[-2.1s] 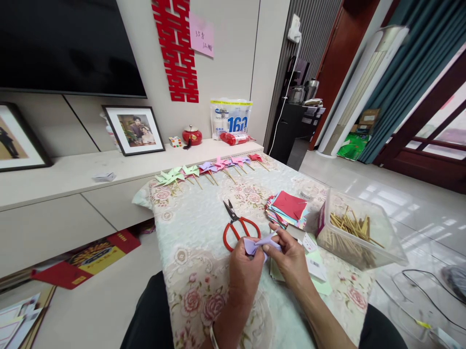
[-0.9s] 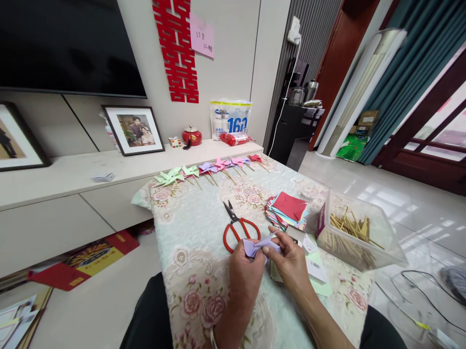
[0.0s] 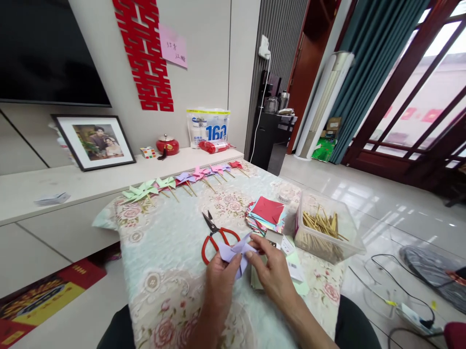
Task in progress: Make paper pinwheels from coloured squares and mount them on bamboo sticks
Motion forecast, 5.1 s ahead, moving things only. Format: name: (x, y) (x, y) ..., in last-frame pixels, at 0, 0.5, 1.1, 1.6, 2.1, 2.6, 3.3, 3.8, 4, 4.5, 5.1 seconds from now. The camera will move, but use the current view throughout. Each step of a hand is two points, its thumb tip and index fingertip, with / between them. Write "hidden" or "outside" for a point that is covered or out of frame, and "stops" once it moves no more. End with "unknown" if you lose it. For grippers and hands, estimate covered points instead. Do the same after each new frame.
purple paper pinwheel: (239, 252) (242, 252) (234, 250) (240, 259) (234, 249) (235, 250) (241, 305) (253, 301) (250, 306) (248, 283) (253, 287)
bamboo stick: hidden hidden hidden (241, 234) hidden hidden (237, 273) (230, 264) (219, 273) (226, 264) (233, 272)
left hand: (244, 252)/(240, 245) (246, 252)/(240, 246) (240, 248)/(235, 246) (245, 258)/(240, 257) (238, 249)/(233, 244) (237, 250)/(235, 249) (226, 255)/(247, 260) (218, 245)/(224, 238) (221, 250)/(227, 241) (232, 267)/(229, 266) (234, 275)/(236, 275)
right hand: (249, 250)/(248, 235) (320, 203)/(317, 206) (318, 208)/(323, 213) (235, 235)/(240, 239) (244, 239)/(239, 244) (236, 250)/(239, 253) (241, 294)/(246, 297) (250, 313)/(250, 307) (250, 313)/(249, 305) (248, 282)/(245, 282) (246, 274)/(244, 284)

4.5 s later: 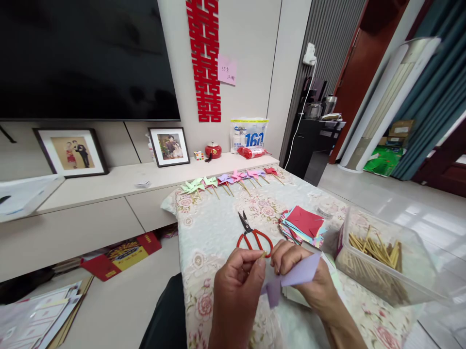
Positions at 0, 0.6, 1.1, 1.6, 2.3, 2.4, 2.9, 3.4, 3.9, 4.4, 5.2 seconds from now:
bamboo stick: (265, 257) (270, 266) (271, 269) (271, 273) (272, 273) (270, 273) (269, 275) (269, 277) (268, 276) (270, 272) (270, 271)
left hand: (271, 260)/(267, 260) (272, 268)/(273, 270) (270, 271)/(275, 275) (268, 274)/(275, 277) (271, 274)/(274, 281) (272, 273)/(274, 281) (269, 273)/(272, 283) (267, 276)/(272, 283) (265, 277)/(271, 283) (264, 276)/(272, 282) (265, 279)/(272, 279)
right hand: (286, 277)/(282, 277) (284, 269)/(281, 279) (278, 272)/(278, 281) (278, 273)/(278, 281) (276, 274)/(278, 282) (276, 275)/(277, 283) (278, 278)/(275, 283) (277, 280)/(275, 283) (277, 278)/(275, 283) (276, 274)/(274, 277) (276, 270)/(271, 270)

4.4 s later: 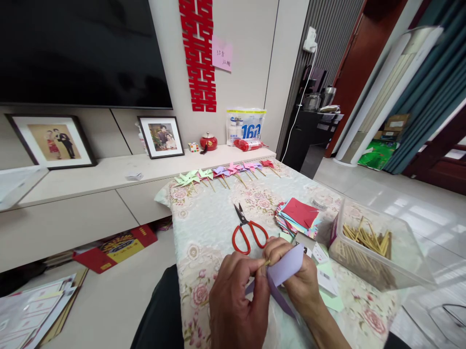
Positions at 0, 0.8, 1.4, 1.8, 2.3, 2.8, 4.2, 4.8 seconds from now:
purple paper pinwheel: (277, 273) (278, 270) (280, 269) (283, 270) (261, 260) (261, 262) (257, 250) (259, 245)
bamboo stick: (265, 264) (266, 263) (268, 263) (272, 263) hidden hidden (251, 276) hidden
left hand: (260, 268)/(268, 273) (260, 270)/(268, 270) (260, 273)/(272, 272) (262, 278)/(274, 278) (268, 276)/(266, 259) (269, 270)/(266, 263) (264, 250)/(259, 255) (251, 249)/(253, 257)
right hand: (271, 266)/(269, 268) (272, 261)/(267, 261) (275, 263)/(271, 259) (277, 263)/(273, 262) (263, 258)/(261, 259) (265, 264)/(260, 263) (270, 246)/(260, 245) (270, 245)/(271, 245)

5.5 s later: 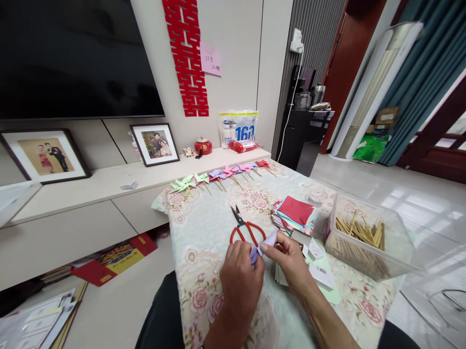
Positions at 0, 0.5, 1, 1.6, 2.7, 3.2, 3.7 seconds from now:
purple paper pinwheel: (261, 247) (249, 240) (247, 238) (252, 241) (246, 222) stops
bamboo stick: hidden hidden (247, 271) (252, 271) (255, 260) (252, 263) (252, 258)
left hand: (250, 252)/(255, 259) (253, 240)/(251, 240) (250, 238)/(247, 236) (258, 244)/(253, 242) (244, 238)/(226, 225) (239, 238)/(239, 239) (238, 240)/(238, 231)
right hand: (261, 245)/(267, 252) (270, 237)/(268, 242) (262, 242)/(262, 246) (261, 247)/(257, 243) (249, 261)/(257, 272) (245, 267)/(255, 279) (247, 259)/(255, 273)

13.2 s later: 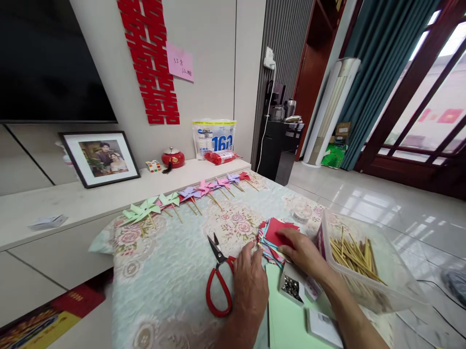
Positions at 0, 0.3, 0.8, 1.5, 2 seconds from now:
red paper square: (281, 232) (281, 232) (280, 232) (280, 229) (274, 224)
left hand: (253, 266)/(263, 250) (253, 268)/(264, 253) (255, 270)/(265, 254) (256, 272)/(266, 255) (264, 252)/(267, 250)
right hand: (281, 245)/(275, 234) (277, 248)/(273, 237) (279, 244)/(274, 239) (287, 235)/(282, 239) (289, 239)/(278, 235)

